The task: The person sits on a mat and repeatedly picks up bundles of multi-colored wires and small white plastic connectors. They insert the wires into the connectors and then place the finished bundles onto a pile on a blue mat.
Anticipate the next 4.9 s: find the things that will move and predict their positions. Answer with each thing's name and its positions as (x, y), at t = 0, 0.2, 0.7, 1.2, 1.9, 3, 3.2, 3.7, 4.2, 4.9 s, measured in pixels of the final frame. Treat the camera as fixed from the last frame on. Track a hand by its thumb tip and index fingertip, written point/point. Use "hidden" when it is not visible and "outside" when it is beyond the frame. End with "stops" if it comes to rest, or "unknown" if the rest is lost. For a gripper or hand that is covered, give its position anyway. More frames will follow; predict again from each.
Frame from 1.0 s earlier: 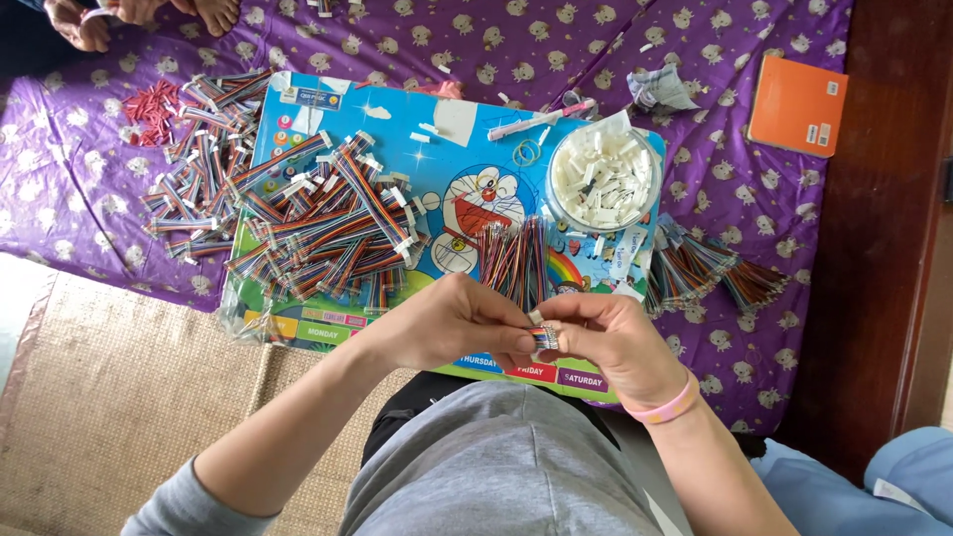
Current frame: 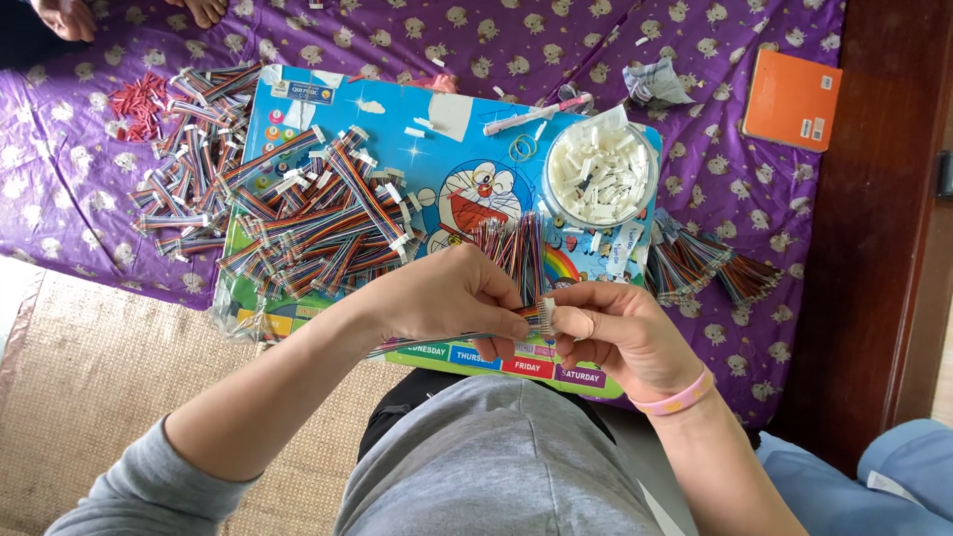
multi-colored wire bundle with white connector: (484, 331) (479, 330) (488, 323) (494, 318) (492, 306) (496, 309) (465, 294) (457, 299) (365, 189) (365, 189)
left hand: (525, 330)/(534, 333) (525, 325)/(529, 330) (520, 324)/(520, 342) (507, 319)/(511, 345) (515, 308)/(499, 332) (520, 296)/(503, 314) (535, 308)/(524, 294) (533, 309)/(517, 310) (396, 255)/(360, 183) (398, 164)/(433, 122)
right hand: (565, 319)/(550, 304) (555, 320)/(544, 307) (540, 323)/(535, 310) (532, 319)/(530, 309) (544, 312)/(539, 302) (548, 312)/(541, 304) (561, 304)/(551, 297) (554, 305)/(545, 298) (587, 272)/(594, 256) (577, 271)/(571, 261)

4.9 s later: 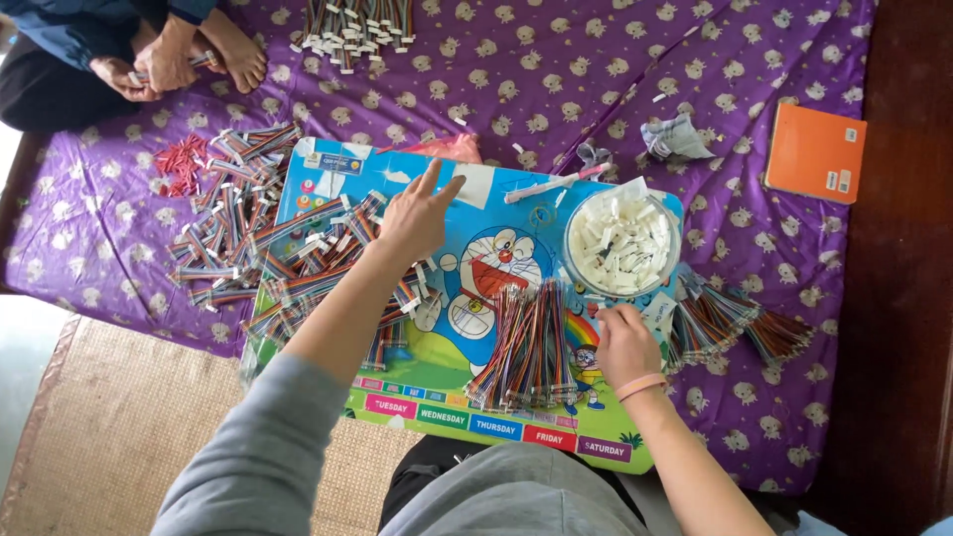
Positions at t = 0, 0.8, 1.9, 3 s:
clear round tub of white connectors: (621, 241) (621, 241) (621, 241) (643, 250)
left hand: (428, 220)/(462, 181) (579, 212)/(586, 206) (564, 280)/(568, 270) (615, 216)/(614, 218)
right hand: (603, 327)/(596, 317) (592, 325)/(594, 316) (590, 340)/(585, 321) (608, 311)/(616, 312)

